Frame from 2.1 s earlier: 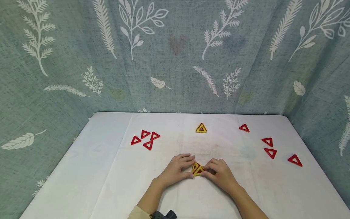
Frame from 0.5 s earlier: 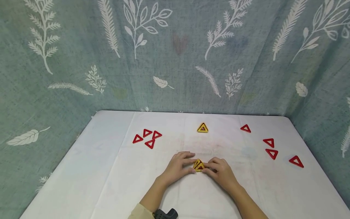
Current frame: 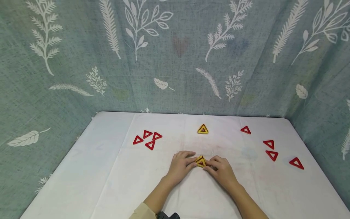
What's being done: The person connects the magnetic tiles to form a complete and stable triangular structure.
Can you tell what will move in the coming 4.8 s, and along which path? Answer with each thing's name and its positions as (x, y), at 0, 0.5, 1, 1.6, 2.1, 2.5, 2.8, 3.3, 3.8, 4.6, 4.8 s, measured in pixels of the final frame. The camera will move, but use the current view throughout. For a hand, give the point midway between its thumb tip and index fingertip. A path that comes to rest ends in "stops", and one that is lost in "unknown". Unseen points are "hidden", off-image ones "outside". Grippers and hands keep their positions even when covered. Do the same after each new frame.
yellow magnetic tile pyramid: (201, 162) (201, 156) (202, 153) (204, 143) (204, 139) stops
left hand: (191, 160) (191, 155) (192, 153) (193, 142) (194, 139) (190, 141) (186, 143) (176, 145) (164, 149) (142, 146) (143, 145)
right hand: (198, 165) (198, 159) (198, 155) (200, 144) (201, 140) (203, 141) (207, 143) (223, 147) (235, 153) (252, 153) (258, 152)

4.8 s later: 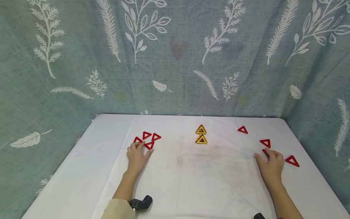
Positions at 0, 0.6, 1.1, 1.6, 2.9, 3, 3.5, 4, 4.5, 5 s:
red triangular magnetic tile: (149, 145) (151, 146) (153, 148) (155, 151) (168, 159) (170, 160) (178, 163) (185, 165) (189, 166) (194, 167)
red triangular magnetic tile: (266, 153) (269, 154) (262, 154) (255, 154) (238, 160) (237, 161) (232, 164) (224, 166) (221, 167) (216, 168)
left hand: (142, 145) (144, 147) (145, 149) (149, 151) (160, 158) (161, 159) (169, 162) (176, 164) (181, 164) (185, 165)
right hand: (255, 151) (264, 153) (258, 154) (250, 154) (234, 159) (232, 160) (226, 164) (218, 166) (215, 166) (210, 168)

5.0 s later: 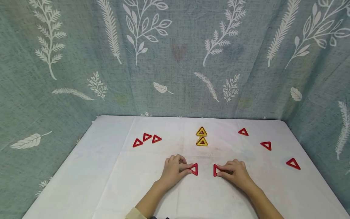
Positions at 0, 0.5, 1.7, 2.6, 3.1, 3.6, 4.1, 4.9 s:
red triangular magnetic tile: (217, 170) (212, 172) (209, 172) stops
red triangular magnetic tile: (293, 164) (293, 164) (293, 164) (293, 164) (293, 164) (293, 164) (293, 164) (285, 165)
left hand: (186, 167) (192, 169) (196, 170) stops
right hand: (211, 170) (205, 171) (205, 169) (231, 166) (252, 166) (273, 168) (290, 164) (280, 164)

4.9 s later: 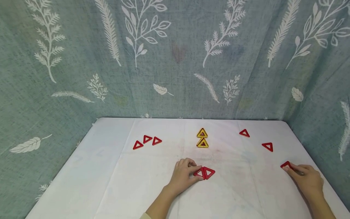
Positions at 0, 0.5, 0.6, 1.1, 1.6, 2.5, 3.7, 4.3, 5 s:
red triangular magnetic tile: (287, 167) (274, 169) (271, 170) (259, 173) (249, 175) (232, 178) (215, 179) stops
right hand: (282, 165) (269, 168) (265, 169) (253, 171) (241, 173) (225, 177) (206, 178) (207, 178) (216, 172)

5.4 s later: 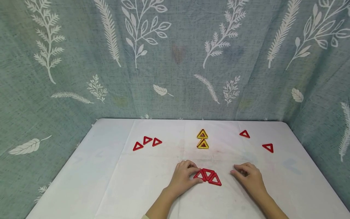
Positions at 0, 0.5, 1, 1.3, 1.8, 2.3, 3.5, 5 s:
red triangular magnetic tile: (269, 147) (269, 147) (269, 147) (269, 147) (264, 149) (259, 151) (248, 158) (237, 166)
right hand: (225, 169) (244, 158) (263, 150) (264, 148) (260, 150) (256, 152) (243, 158) (232, 166)

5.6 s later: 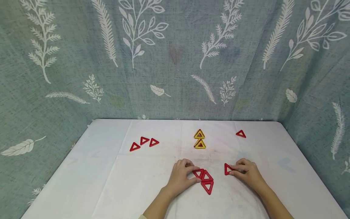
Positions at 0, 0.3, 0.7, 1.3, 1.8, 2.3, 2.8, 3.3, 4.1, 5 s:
red triangular magnetic tile: (228, 169) (225, 172) (221, 174) (217, 177) (215, 178) (214, 177) stops
right hand: (223, 169) (220, 172) (216, 174) (211, 176) (208, 178) (205, 178) (206, 177) (206, 178) (212, 177) (209, 175)

